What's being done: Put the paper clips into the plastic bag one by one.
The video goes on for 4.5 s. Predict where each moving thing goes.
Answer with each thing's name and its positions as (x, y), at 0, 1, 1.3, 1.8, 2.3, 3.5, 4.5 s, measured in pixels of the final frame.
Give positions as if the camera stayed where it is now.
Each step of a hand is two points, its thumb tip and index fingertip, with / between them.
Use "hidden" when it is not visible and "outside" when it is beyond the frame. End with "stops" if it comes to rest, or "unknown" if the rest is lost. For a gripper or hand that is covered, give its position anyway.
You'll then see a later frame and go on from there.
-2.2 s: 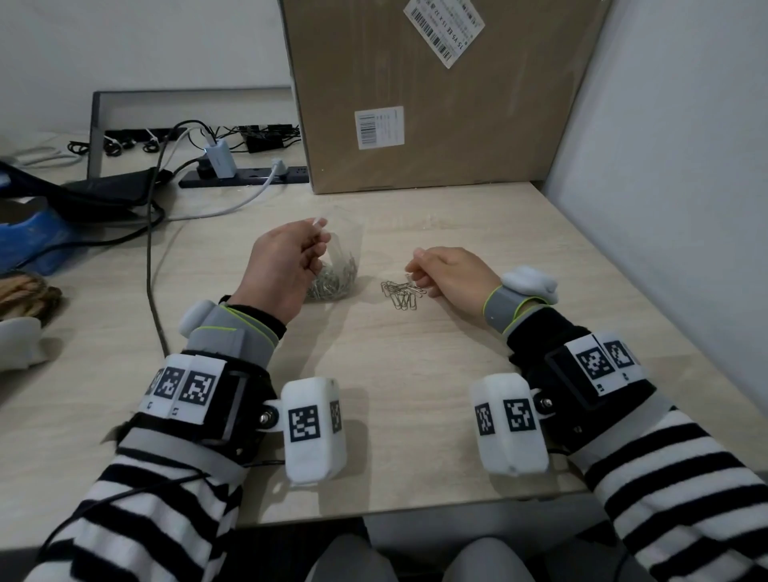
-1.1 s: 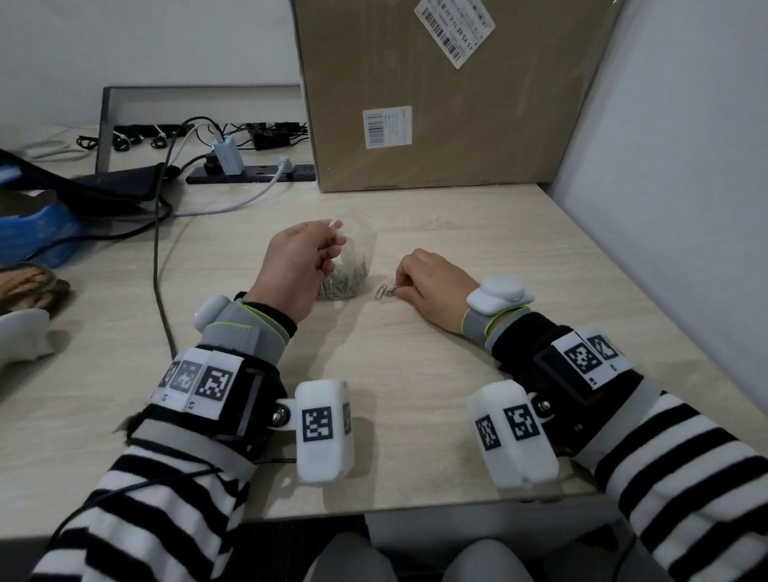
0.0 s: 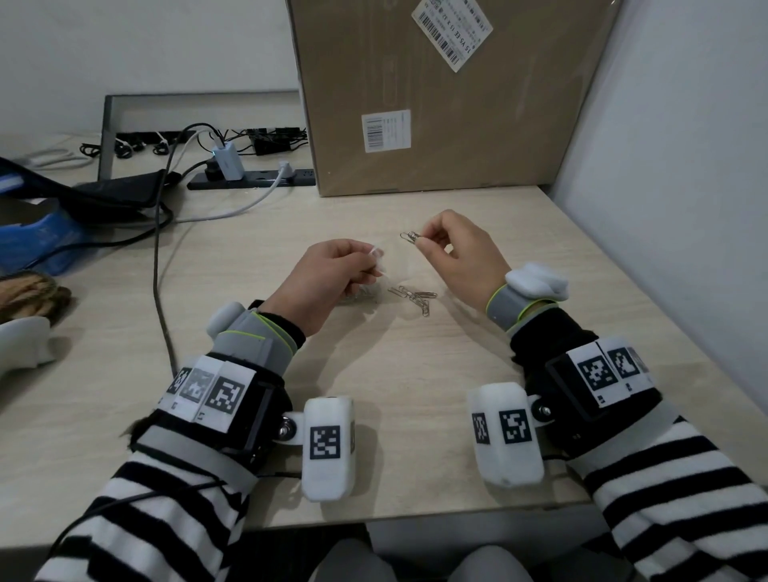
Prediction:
metal paper clip: hidden hidden hidden hidden (406, 293) (425, 244) hidden
left hand: (376, 256)/(383, 257) (350, 240)/(357, 234) (351, 241)/(358, 236) (351, 241)/(360, 237) (351, 240)/(357, 235) (368, 251)/(375, 248) (366, 244)/(374, 238)
right hand: (420, 238)/(420, 239) (408, 288)/(416, 281) (412, 303)/(417, 296) (415, 297)/(417, 293) (413, 288)/(398, 285) (428, 242)/(429, 242) (399, 242)/(398, 235)

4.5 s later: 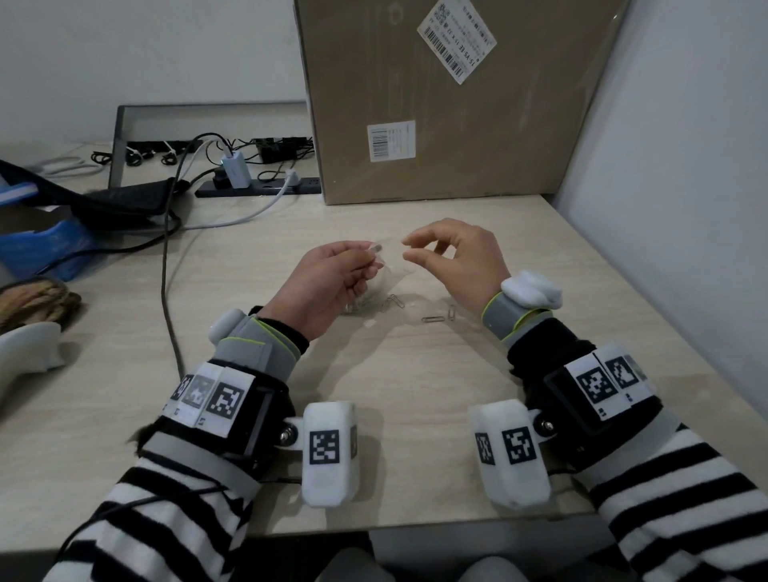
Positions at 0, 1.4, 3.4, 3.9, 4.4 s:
clear plastic bag of paper clips: (376, 278) (357, 276) (346, 276) (359, 279) (363, 283)
metal paper clip: (433, 319) (449, 314) hidden hidden hidden
metal paper clip: (397, 301) (397, 301) hidden (403, 232) hidden
left hand: (371, 252)/(379, 247) (349, 241)/(357, 238) (334, 237)/(340, 235) (351, 245)/(358, 244) (362, 251)/(368, 250)
right hand: (404, 250)/(403, 244) (454, 309)/(454, 306) unknown

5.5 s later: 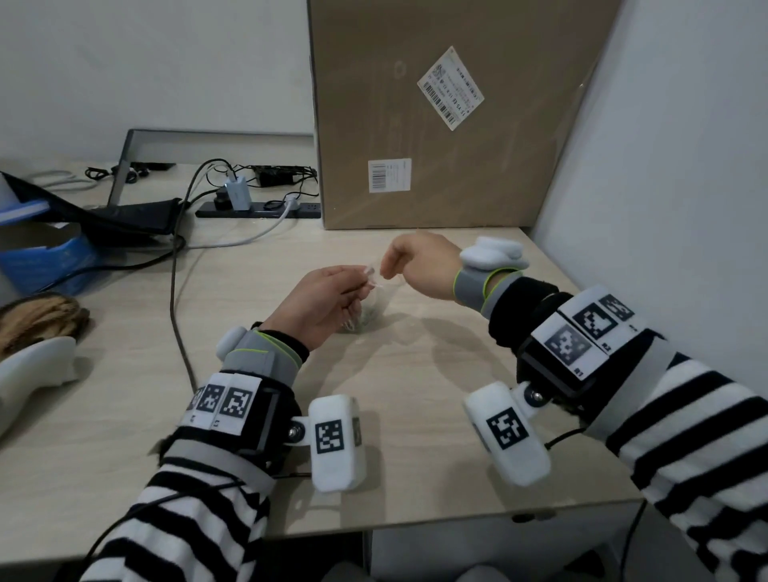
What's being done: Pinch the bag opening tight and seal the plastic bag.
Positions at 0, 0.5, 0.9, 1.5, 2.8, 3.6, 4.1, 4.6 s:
clear plastic bag of paper clips: (367, 304) (393, 292) (451, 340) (451, 363) (466, 353) (469, 361) stops
left hand: (366, 274)/(375, 272) (388, 222)/(399, 216) (440, 263)/(433, 255) (440, 293)/(426, 287) (434, 279)/(433, 256) (462, 288)/(456, 297) (486, 295)/(473, 299) (491, 298)/(481, 303)
right hand: (414, 268)/(379, 274) (402, 229)/(393, 239) (438, 248)/(447, 255) (485, 295)/(496, 290) (504, 285)/(519, 289) (498, 288)/(516, 291) (494, 291)/(503, 296) (494, 296)/(509, 299)

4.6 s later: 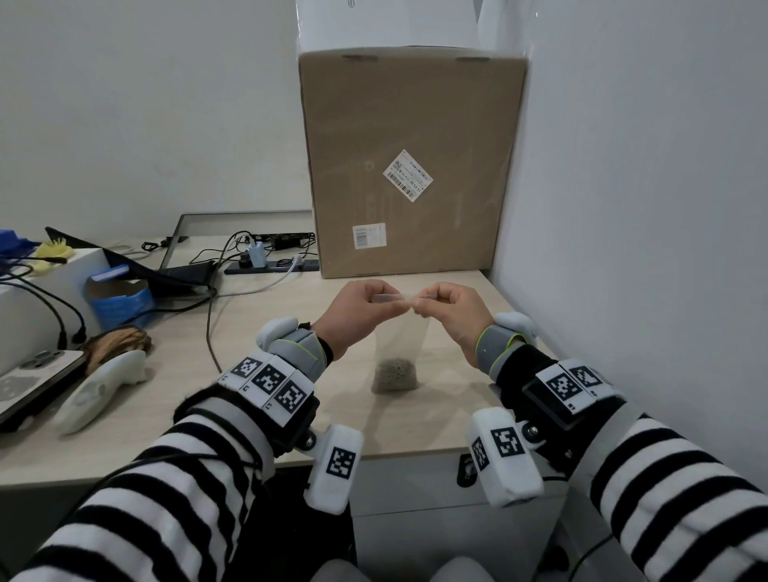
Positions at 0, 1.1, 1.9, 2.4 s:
clear plastic bag of paper clips: (398, 344) (460, 260) (467, 316) (467, 318)
left hand: (408, 304)/(402, 307) (450, 242)/(448, 245) (465, 348)/(470, 328) (468, 348)/(467, 327)
right hand: (412, 303)/(417, 303) (476, 246)/(477, 245) (480, 342)/(474, 322) (474, 353)/(474, 331)

